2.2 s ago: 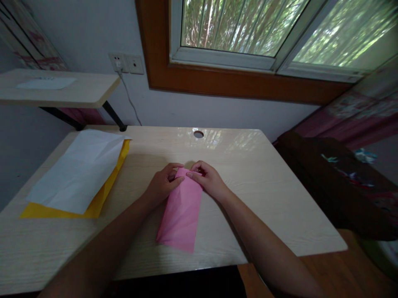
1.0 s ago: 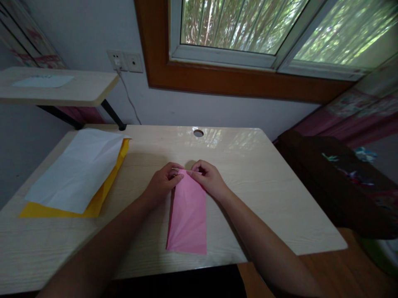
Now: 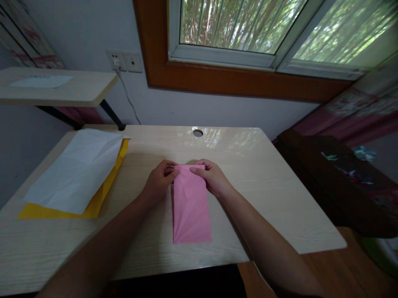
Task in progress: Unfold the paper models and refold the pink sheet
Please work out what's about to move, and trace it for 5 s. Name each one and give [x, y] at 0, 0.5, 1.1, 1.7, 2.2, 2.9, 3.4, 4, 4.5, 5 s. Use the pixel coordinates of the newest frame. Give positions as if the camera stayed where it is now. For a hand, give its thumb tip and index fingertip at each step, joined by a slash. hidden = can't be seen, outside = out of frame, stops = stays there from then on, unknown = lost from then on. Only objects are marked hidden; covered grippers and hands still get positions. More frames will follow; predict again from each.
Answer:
pink paper sheet: [191, 204] [192, 200] [194, 198] [195, 196] [197, 195] [195, 189] [191, 177] [192, 170] [189, 168] [185, 171]
left hand: [180, 171]/[177, 167] [179, 170]/[174, 169] [178, 169]/[173, 168] [178, 168]/[173, 167] [178, 167]/[173, 168] [182, 173]/[180, 170] [181, 171]/[176, 175] [184, 176]/[180, 177] [182, 173]/[175, 179] [181, 172]/[180, 174]
right hand: [192, 169]/[194, 168] [193, 168]/[194, 166] [203, 159]/[201, 162] [196, 163]/[196, 168] [197, 162]/[197, 166] [190, 171]/[198, 150] [190, 171]/[199, 149] [192, 169]/[198, 152] stops

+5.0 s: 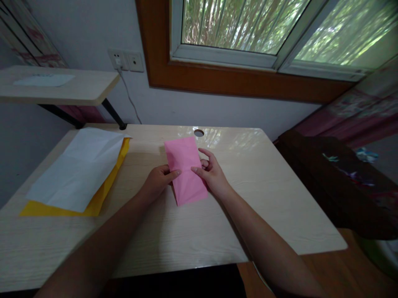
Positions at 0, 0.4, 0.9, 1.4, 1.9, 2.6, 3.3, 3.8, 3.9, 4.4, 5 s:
pink paper sheet: [186, 171] [185, 170] [185, 171] [188, 185] [185, 193] [188, 202] [189, 204] [189, 202] [191, 201] [192, 198] [194, 203]
left hand: [182, 171]/[181, 173] [182, 170]/[181, 173] [182, 172]/[181, 174] [184, 178]/[185, 178] [179, 171]/[177, 174] [183, 175]/[181, 170] [181, 174]/[182, 166] [179, 172]/[180, 166] [179, 172]/[179, 165] [178, 172]/[178, 162] [179, 170]/[178, 170]
right hand: [194, 168]/[199, 150] [195, 167]/[199, 152] [194, 167]/[200, 150] [192, 170]/[202, 147] [189, 173]/[195, 156] [191, 169]/[193, 173] [190, 170]/[193, 171] [193, 168]/[197, 159] [194, 167]/[199, 158] [200, 162]/[204, 155] [197, 165]/[199, 157]

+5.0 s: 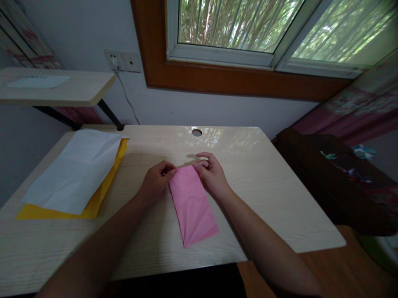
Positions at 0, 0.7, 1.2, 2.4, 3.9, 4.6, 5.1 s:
pink paper sheet: [192, 204] [195, 198] [195, 198] [195, 200] [192, 201] [189, 200] [175, 180]
left hand: [177, 171]/[176, 171] [176, 170]/[173, 169] [176, 170]/[174, 170] [177, 170]/[174, 171] [175, 169]/[173, 170] [174, 171]/[174, 173] [157, 159]/[157, 160]
right hand: [195, 165]/[197, 157] [193, 166]/[194, 160] [193, 163]/[195, 166] [195, 163]/[192, 166] [188, 175]/[186, 179] [189, 177]/[187, 182] [201, 171]/[200, 175]

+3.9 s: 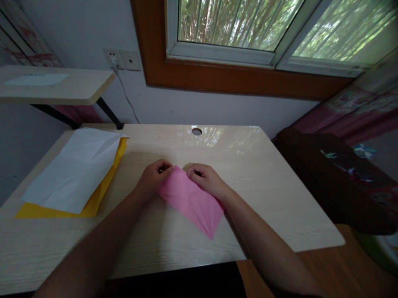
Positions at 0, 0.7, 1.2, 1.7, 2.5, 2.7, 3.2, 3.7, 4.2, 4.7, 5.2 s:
pink paper sheet: [192, 199] [189, 199] [175, 179] [173, 171] [179, 180] [180, 181] [184, 183] [189, 175] [190, 170] [189, 170] [183, 169]
left hand: [174, 168]/[172, 169] [174, 170]/[174, 172] [157, 158]/[157, 159] [152, 154]/[152, 155] [162, 165]/[163, 165] [166, 167]/[166, 169] [167, 171]/[166, 174] [161, 165]/[161, 168] [164, 162]/[155, 150] [170, 168]/[161, 147] [166, 163]/[161, 147]
right hand: [188, 174]/[186, 178] [189, 176]/[187, 181] [201, 170]/[199, 174] [209, 159]/[207, 161] [202, 162]/[200, 157] [202, 162]/[199, 157] [206, 159]/[206, 156] [212, 156]/[213, 151] [214, 154]/[215, 151] [213, 155]/[214, 151] [210, 157]/[211, 149]

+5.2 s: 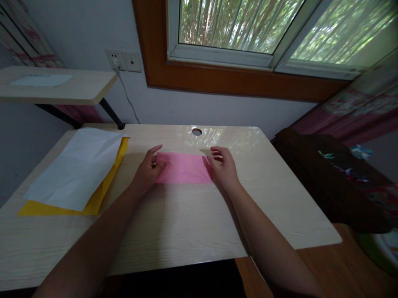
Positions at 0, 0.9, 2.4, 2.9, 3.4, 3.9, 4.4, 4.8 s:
pink paper sheet: [183, 168] [193, 152] [183, 172] [183, 172] [185, 177] [187, 188] [185, 183] [182, 169]
left hand: [167, 162]/[162, 147] [157, 154]/[160, 149] [176, 168]/[175, 173] [174, 166]/[172, 174] [177, 171]/[177, 176] [180, 179]/[179, 187] [178, 173]/[174, 179] [173, 165]/[172, 167]
right hand: [209, 156]/[211, 149] [207, 160]/[203, 157] [195, 163]/[194, 167] [196, 163]/[195, 168] [197, 161]/[196, 166] [204, 157]/[202, 163] [206, 154]/[204, 162] [191, 168]/[193, 171]

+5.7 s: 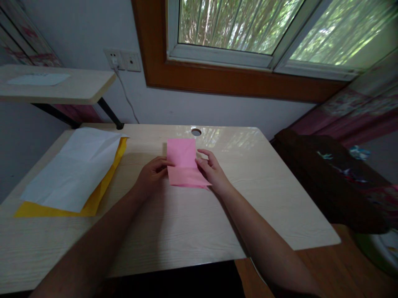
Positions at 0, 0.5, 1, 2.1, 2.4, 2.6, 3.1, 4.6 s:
pink paper sheet: [184, 165] [185, 159] [179, 171] [187, 172] [187, 172] [187, 171] [188, 175] [189, 179]
left hand: [173, 167]/[174, 166] [176, 172]/[172, 169] [173, 169]/[173, 159] [174, 167]/[171, 163] [174, 167]/[171, 167] [174, 167]/[172, 167] [175, 171]/[174, 171] [178, 172]/[177, 164]
right hand: [198, 161]/[197, 152] [191, 168]/[190, 172] [187, 173]/[190, 178] [192, 165]/[191, 167] [192, 166]/[192, 167] [191, 166]/[193, 169] [191, 168]/[198, 156] [196, 161]/[197, 163]

